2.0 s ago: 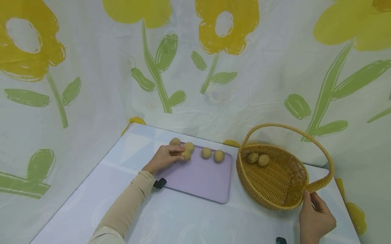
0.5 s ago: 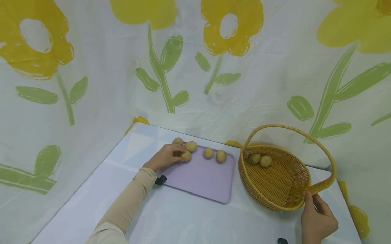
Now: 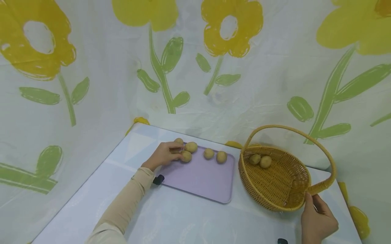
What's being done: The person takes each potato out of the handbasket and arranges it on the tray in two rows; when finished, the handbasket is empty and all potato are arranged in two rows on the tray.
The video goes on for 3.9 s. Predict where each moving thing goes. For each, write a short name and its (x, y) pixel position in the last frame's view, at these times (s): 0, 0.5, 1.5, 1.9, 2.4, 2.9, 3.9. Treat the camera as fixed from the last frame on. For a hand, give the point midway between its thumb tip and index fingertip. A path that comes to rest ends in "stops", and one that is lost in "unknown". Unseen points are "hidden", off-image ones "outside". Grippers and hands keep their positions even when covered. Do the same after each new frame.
left hand: (182, 153) (197, 143) (259, 144) (272, 145) (284, 148) (290, 148) (284, 158)

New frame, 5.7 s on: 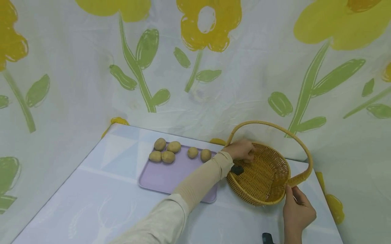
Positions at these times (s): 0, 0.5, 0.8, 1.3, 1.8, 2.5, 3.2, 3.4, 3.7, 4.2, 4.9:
yellow-brown potato: (249, 158) (251, 157) (251, 157) (251, 158) (251, 159) (253, 160) (255, 161) (257, 161) (260, 159) (259, 157) (231, 155)
left hand: (255, 157) (255, 159) (255, 160) (255, 160) (254, 160) (256, 163) (258, 163) (259, 161) (262, 160) (261, 157) (232, 153)

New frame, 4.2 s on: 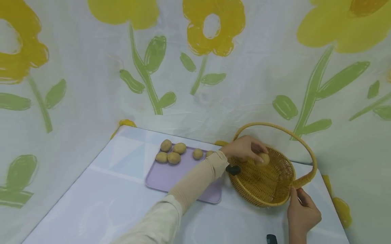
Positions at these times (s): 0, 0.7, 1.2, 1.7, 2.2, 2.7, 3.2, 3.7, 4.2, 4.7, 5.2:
yellow-brown potato: (263, 159) (234, 157) (206, 156) (190, 158) (188, 159) stops
left hand: (265, 159) (235, 155) (207, 154) (192, 156) (190, 158) (191, 159) (190, 159) (190, 157) (194, 151) (216, 146) (236, 147)

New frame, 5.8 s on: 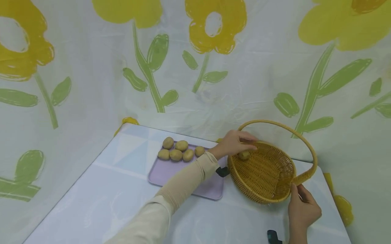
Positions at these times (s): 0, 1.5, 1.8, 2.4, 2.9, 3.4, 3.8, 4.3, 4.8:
yellow-brown potato: (244, 155) (244, 155) (244, 155) (244, 155) (244, 155) (244, 155) (246, 156) (249, 158) (252, 160)
left hand: (258, 146) (267, 150) (265, 156) (261, 158) (264, 159) (261, 162) (258, 163) (255, 165) (252, 167)

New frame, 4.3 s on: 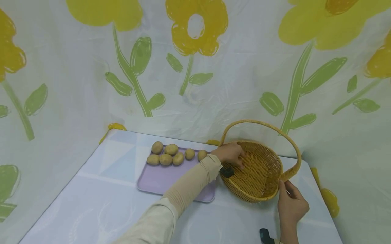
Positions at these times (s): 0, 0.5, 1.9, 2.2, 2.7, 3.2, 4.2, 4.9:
yellow-brown potato: (239, 162) (239, 162) (240, 161) (244, 161) (247, 160) (233, 159) (182, 156) (182, 156)
left hand: (245, 164) (242, 167) (243, 166) (248, 162) (251, 162) (236, 161) (189, 157) (186, 158)

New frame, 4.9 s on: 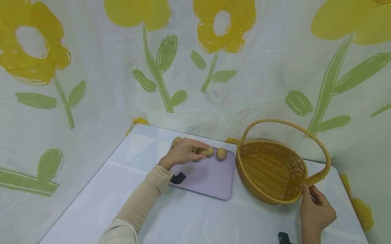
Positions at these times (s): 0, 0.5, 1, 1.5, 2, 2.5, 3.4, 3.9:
yellow-brown potato: (202, 152) (204, 152) (207, 155) (208, 157) (209, 159) stops
left hand: (206, 154) (208, 154) (212, 156) (208, 160) (208, 163) (208, 164) (211, 165) (214, 163)

